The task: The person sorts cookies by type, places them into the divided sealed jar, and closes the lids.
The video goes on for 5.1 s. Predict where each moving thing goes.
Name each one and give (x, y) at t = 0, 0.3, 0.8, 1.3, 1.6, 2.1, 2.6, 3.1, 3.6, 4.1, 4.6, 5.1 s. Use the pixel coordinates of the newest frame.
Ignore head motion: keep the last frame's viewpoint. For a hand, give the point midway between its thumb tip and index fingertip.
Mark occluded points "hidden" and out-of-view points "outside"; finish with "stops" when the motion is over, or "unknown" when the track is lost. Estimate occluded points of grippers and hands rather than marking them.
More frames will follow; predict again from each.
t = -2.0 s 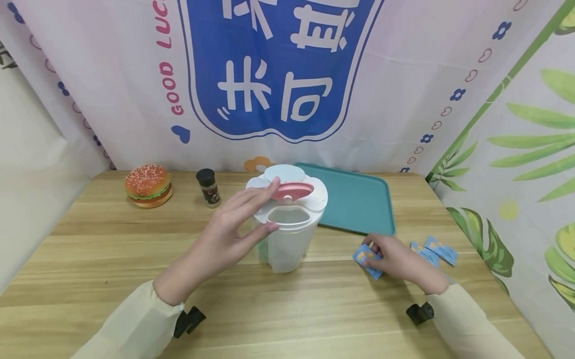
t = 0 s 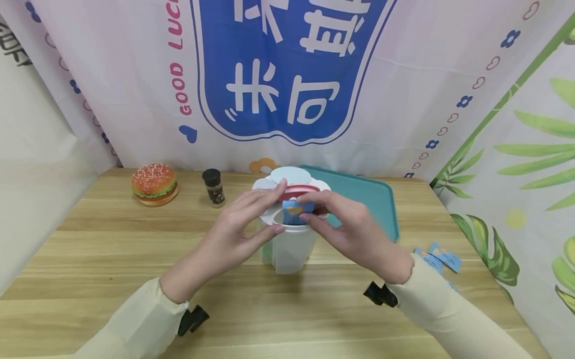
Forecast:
blue cookie packet: (296, 212) (292, 217) (292, 222) (290, 223) (288, 238) (286, 264) stops
right hand: (294, 213) (292, 222) (292, 226) (294, 223) (293, 226) (293, 229) (312, 222) (366, 225) (394, 246) (388, 256) stops

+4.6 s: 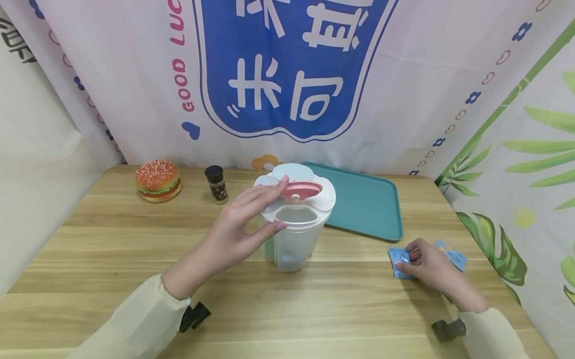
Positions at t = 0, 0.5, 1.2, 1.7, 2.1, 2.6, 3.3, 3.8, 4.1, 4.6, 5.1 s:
blue cookie packet: (402, 263) (405, 265) (390, 213) (351, 195) (313, 199) (299, 215) (294, 222) (286, 259) stops
right hand: (394, 257) (396, 257) (390, 211) (345, 190) (313, 200) (300, 215) (296, 224) (295, 225) (296, 226) (326, 220) (375, 234)

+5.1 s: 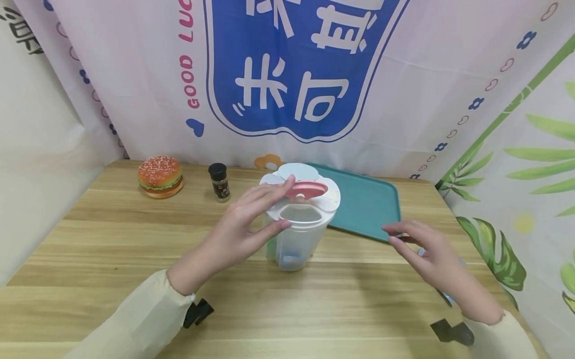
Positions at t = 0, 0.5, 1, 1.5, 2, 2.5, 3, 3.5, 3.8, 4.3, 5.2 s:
blue cookie packet: (446, 297) (446, 297) (440, 288) (443, 290) (446, 295) (446, 296) (428, 267) (391, 216) (369, 202) (333, 193) (304, 217)
right hand: (378, 235) (423, 262) (430, 276) (433, 276) (436, 277) (434, 282) (421, 257) (392, 213) (371, 199) (336, 192) (305, 218)

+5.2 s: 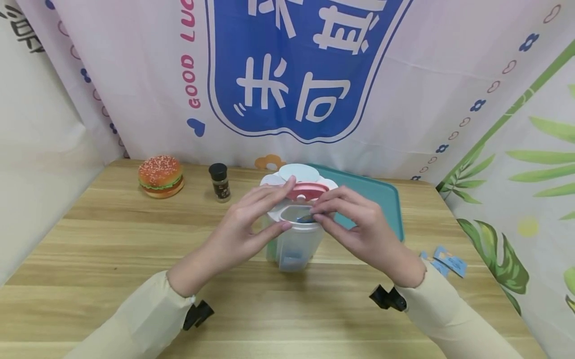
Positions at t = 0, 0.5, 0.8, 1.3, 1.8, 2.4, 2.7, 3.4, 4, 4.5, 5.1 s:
blue cookie packet: (305, 218) (303, 222) (295, 249) (295, 249) (295, 249) (295, 249) (295, 249) (295, 249) hidden hidden hidden
blue cookie packet: (437, 265) (437, 265) (437, 265) (437, 265) (437, 265) (437, 265) (432, 264) (431, 262) (435, 273) (420, 243) (397, 205)
right hand: (306, 219) (307, 224) (306, 226) (305, 226) (331, 217) (398, 230) (416, 251) (419, 259) (420, 264) (414, 235) (395, 199)

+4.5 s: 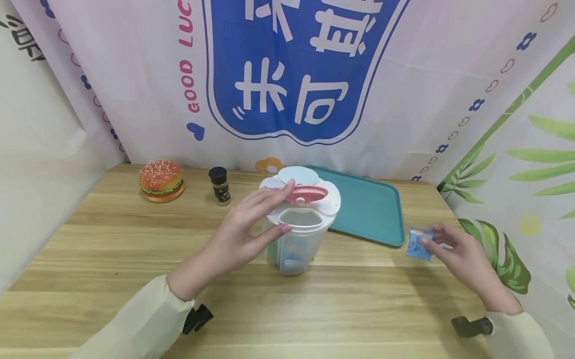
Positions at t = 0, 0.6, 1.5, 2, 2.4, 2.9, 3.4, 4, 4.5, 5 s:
blue cookie packet: (420, 244) (395, 206) (316, 205) (302, 221) (294, 251) stops
right hand: (414, 235) (394, 200) (321, 206) (305, 223) (304, 228) (303, 229) (325, 217) (409, 218) (437, 246) (443, 248)

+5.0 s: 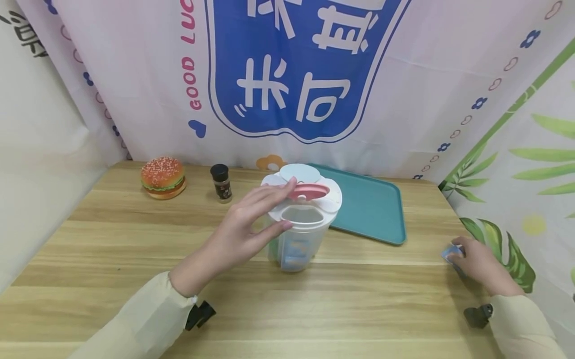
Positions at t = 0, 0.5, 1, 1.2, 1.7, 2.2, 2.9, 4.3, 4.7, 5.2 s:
blue cookie packet: (454, 254) (458, 265) (436, 234) (418, 221) (385, 201) (343, 195) (306, 217) (300, 245) stops
right hand: (444, 247) (445, 250) (423, 224) (410, 212) (385, 196) (343, 190) (304, 224) (321, 193) (312, 191) (312, 195)

